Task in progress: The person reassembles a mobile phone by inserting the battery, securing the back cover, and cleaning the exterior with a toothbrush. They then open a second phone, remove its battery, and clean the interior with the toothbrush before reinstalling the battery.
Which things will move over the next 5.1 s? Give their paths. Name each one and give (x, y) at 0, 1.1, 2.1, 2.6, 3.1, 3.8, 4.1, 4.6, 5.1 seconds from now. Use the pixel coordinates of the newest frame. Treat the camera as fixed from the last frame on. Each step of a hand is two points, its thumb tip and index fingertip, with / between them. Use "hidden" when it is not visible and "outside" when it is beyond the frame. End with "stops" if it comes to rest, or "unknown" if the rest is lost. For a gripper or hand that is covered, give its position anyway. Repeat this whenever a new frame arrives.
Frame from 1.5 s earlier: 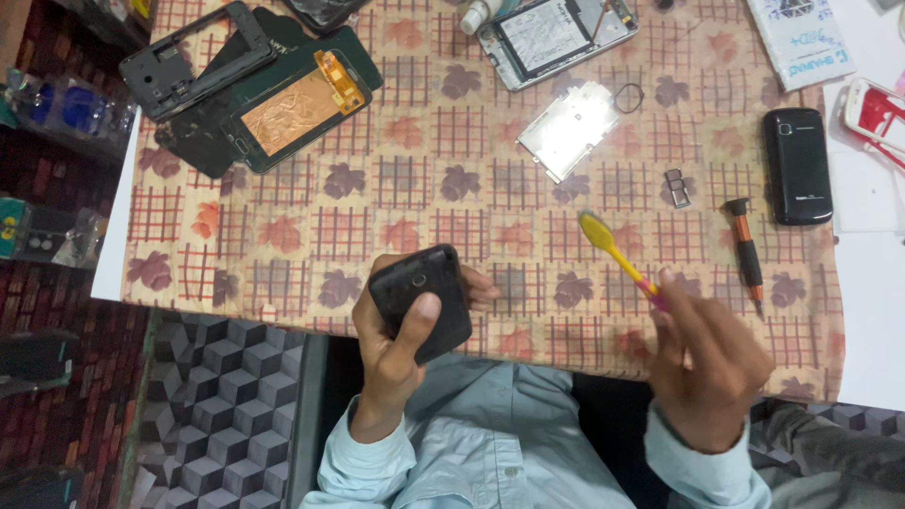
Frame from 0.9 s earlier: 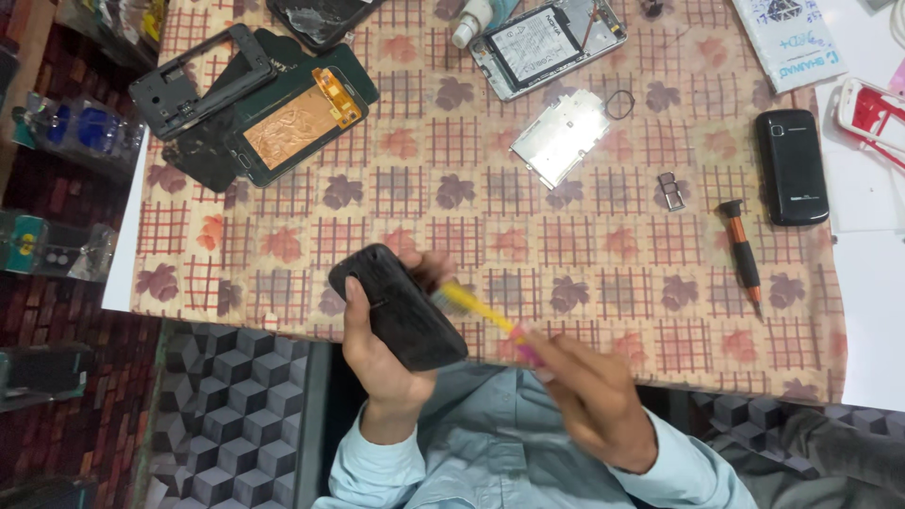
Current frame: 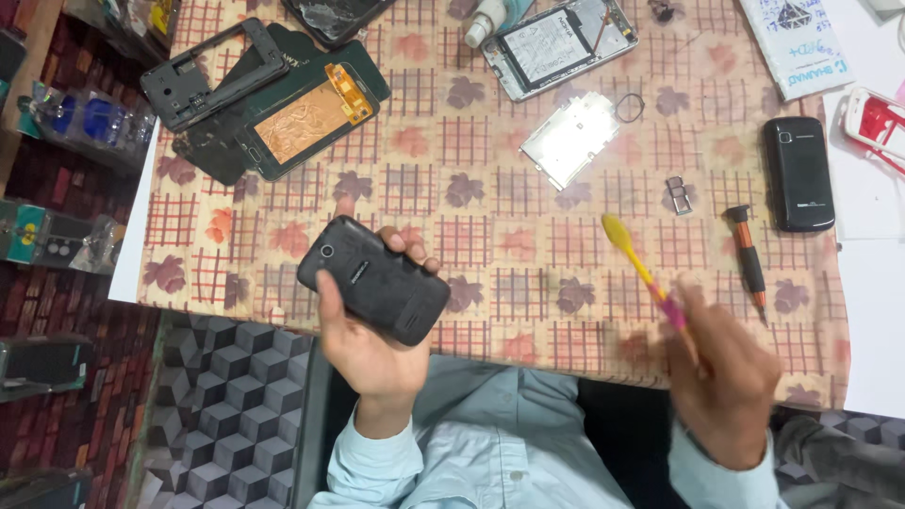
black mobile phone: (373, 280) (471, 295) (517, 304) (527, 294) (520, 292) (515, 288) (522, 288) stops
yellow and pink toothbrush: (665, 304) (695, 248) stops
left hand: (309, 279)/(350, 209) (443, 273)/(417, 263) (479, 306)/(486, 288) (493, 330)/(509, 297) (500, 336)/(519, 285) (499, 333)/(498, 254) (503, 330)/(501, 256) (507, 338)/(497, 254) (501, 336)/(504, 259)
right hand: (670, 329)/(677, 289) (527, 340)/(526, 276) (580, 324)/(574, 297) (591, 323)/(581, 301) (584, 327)/(571, 299) (584, 327)/(566, 295) (559, 328)/(544, 270) (555, 336)/(537, 260) (559, 335)/(538, 257)

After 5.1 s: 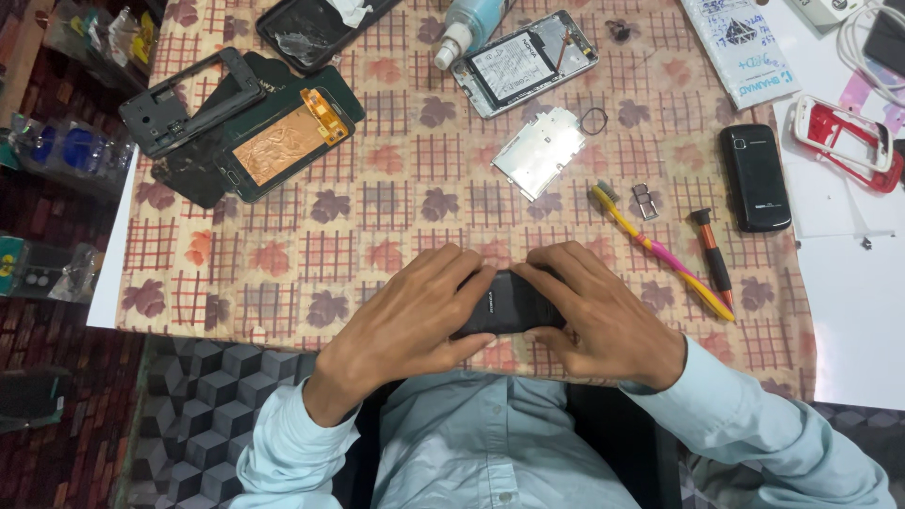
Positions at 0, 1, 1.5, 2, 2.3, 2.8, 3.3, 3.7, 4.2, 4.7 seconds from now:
black mobile phone: (503, 303) (536, 296) (530, 296) (550, 289) (543, 295) (542, 301) (556, 289) (546, 282) (540, 286) (491, 219)
left hand: (485, 345)/(484, 270) (475, 342)/(482, 266) (471, 349)/(476, 271) (463, 345)/(465, 270) (460, 345)/(462, 270) (495, 344)/(498, 277) (497, 309)/(493, 275) (483, 294)/(483, 273) (467, 301)/(468, 277) (360, 254)/(370, 225)
right hand: (542, 341)/(516, 266) (516, 346)/(488, 291) (556, 349)/(542, 280) (570, 343)/(561, 275) (572, 343)/(560, 280) (536, 351)/(513, 289) (543, 305)/(540, 272) (540, 294)/(539, 263) (535, 301)/(540, 269) (558, 319)/(540, 293)

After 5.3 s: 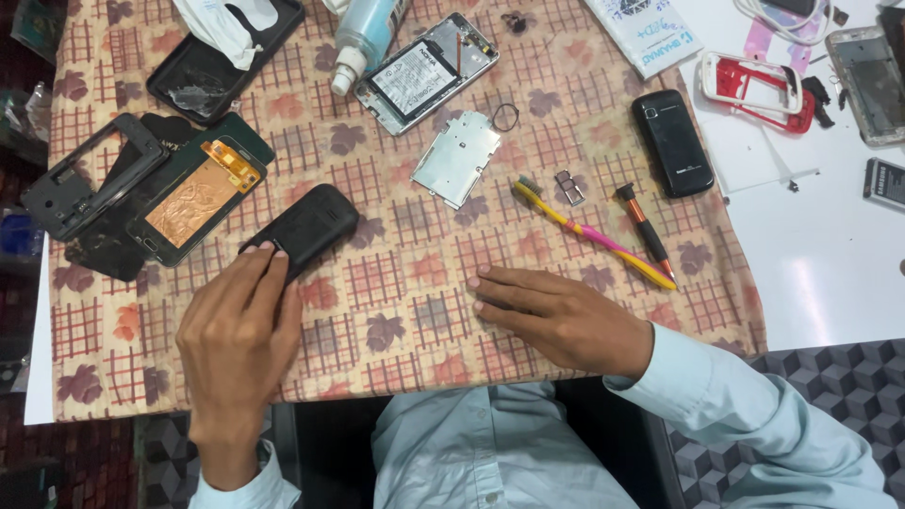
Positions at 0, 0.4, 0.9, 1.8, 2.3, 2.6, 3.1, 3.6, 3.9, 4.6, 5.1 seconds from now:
opened white phone body: (426, 73) (426, 73) (426, 73) (437, 63) (437, 65) (440, 77) (446, 177) (458, 324) (462, 327) (459, 332) (451, 331)
Nokia battery with attached metal plate: (414, 79) (414, 79) (414, 79) (428, 68) (431, 72) (432, 83) (438, 183) (449, 330) stops
left hand: (290, 284)/(279, 257) (289, 276)/(274, 250) (307, 277)/(295, 281) (433, 109)/(418, 71) (443, 109)/(433, 40) (440, 119)/(428, 45) (427, 237)/(432, 123) (450, 372)/(462, 267) (449, 379)/(458, 284) (441, 380)/(452, 305) (446, 379)/(450, 301)
right hand: (519, 327)/(483, 308) (519, 325)/(483, 306) (520, 322)/(481, 303) (518, 319)/(482, 298) (519, 317)/(481, 296) (519, 318)/(481, 297) (520, 320)/(482, 298) (522, 336)/(514, 289) (518, 365)/(499, 283) (520, 361)/(495, 284) (517, 347)/(503, 279)

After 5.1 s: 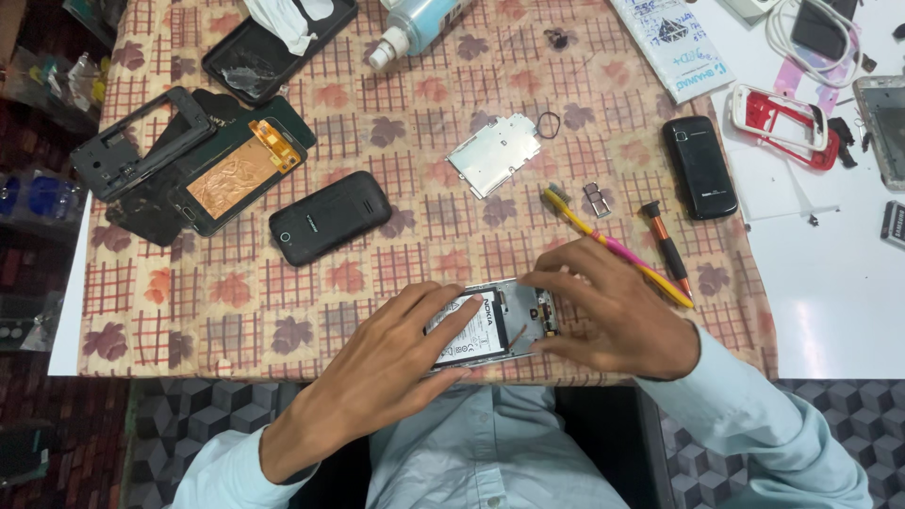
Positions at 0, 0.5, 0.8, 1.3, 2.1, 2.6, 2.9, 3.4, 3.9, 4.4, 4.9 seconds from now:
opened white phone body: (478, 325) (484, 322) (485, 323) (485, 324) (481, 315) (481, 317) (477, 324) (470, 322) (467, 336) (466, 339) (480, 337)
Nokia battery with attached metal plate: (471, 328) (474, 327) (474, 327) (472, 327) (467, 327) (462, 332) (462, 340) (463, 348) (464, 355) (502, 321) (491, 251)
left hand: (461, 377)/(472, 299) (462, 376)/(461, 302) (462, 381)/(462, 299) (464, 378)/(468, 305) (451, 376)/(461, 304) (453, 357)/(463, 330) (457, 372)/(462, 352) (476, 395)/(453, 344) (435, 397)/(411, 297) (432, 397)/(411, 300) (436, 396)/(428, 331)
right hand: (535, 350)/(528, 281) (562, 322)/(556, 297) (569, 307)/(551, 286) (563, 317)/(539, 297) (551, 326)/(529, 313) (555, 321)/(531, 292) (549, 349)/(528, 307) (514, 391)/(493, 316) (517, 397)/(484, 309) (551, 365)/(538, 284) (537, 285)/(524, 219)

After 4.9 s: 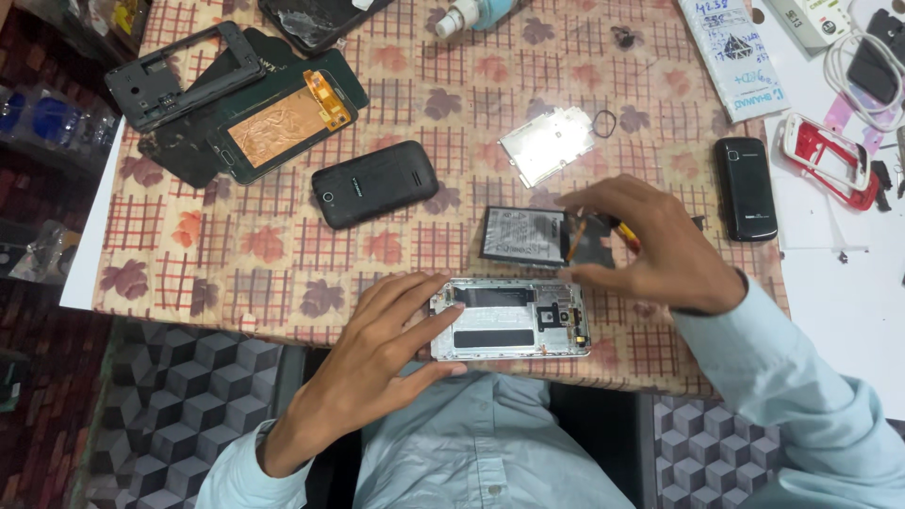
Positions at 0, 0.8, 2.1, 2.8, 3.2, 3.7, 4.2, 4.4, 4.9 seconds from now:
yellow and pink toothbrush: (628, 236) (628, 236) (628, 236) (660, 253) (688, 250) (574, 313) (607, 304) (525, 284) (618, 293)
opened white phone body: (509, 320) (520, 284) (509, 325) (514, 319) (517, 316) (514, 320) (510, 315) stops
Nokia battery with attached metal plate: (527, 236) (516, 209) stops
left hand: (456, 373)/(457, 307) (457, 294)/(438, 271) (442, 363)/(463, 338) (463, 379)/(466, 329) (468, 383)/(465, 312) (454, 373)/(447, 277) (447, 372)/(440, 266) (449, 368)/(436, 262) (451, 364)/(443, 262)
right hand: (571, 277)/(566, 208) (618, 257)/(579, 239) (590, 339)/(584, 322) (635, 303)/(642, 274) (700, 265)/(689, 234) (591, 333)/(556, 303) (635, 312)/(579, 296) (568, 303)/(517, 279) (653, 305)/(598, 287)

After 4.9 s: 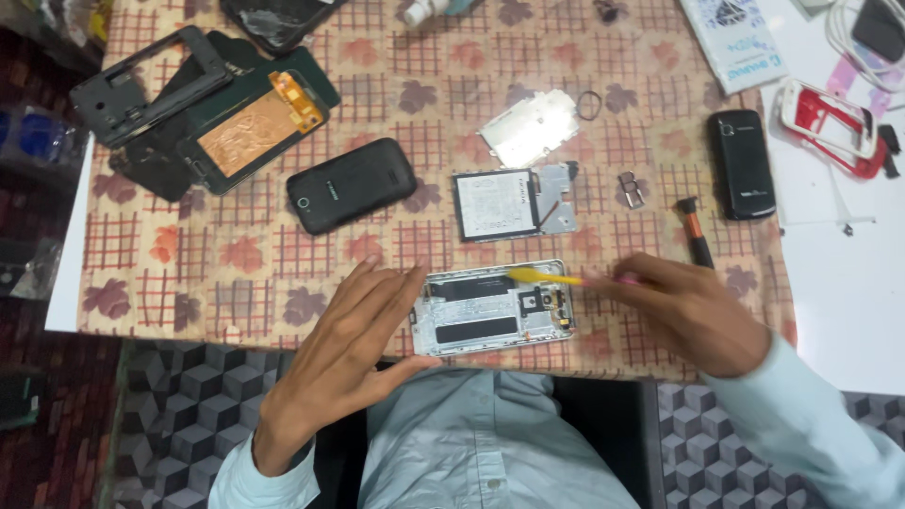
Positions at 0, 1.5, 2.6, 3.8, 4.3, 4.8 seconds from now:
yellow and pink toothbrush: (608, 284) (634, 325) (541, 328) (526, 281) (593, 334) (788, 244)
opened white phone body: (492, 308) (513, 290) (518, 299) stops
left hand: (436, 367)/(421, 265) (476, 358)/(446, 272) (470, 360)/(449, 266) (472, 367)/(443, 256) (471, 365)/(447, 261) (452, 358)/(449, 285)
right hand: (645, 295)/(587, 279) (668, 381)/(640, 323) (598, 335)/(537, 321) (556, 301)/(513, 265) (618, 327)/(571, 312) (802, 264)/(814, 233)

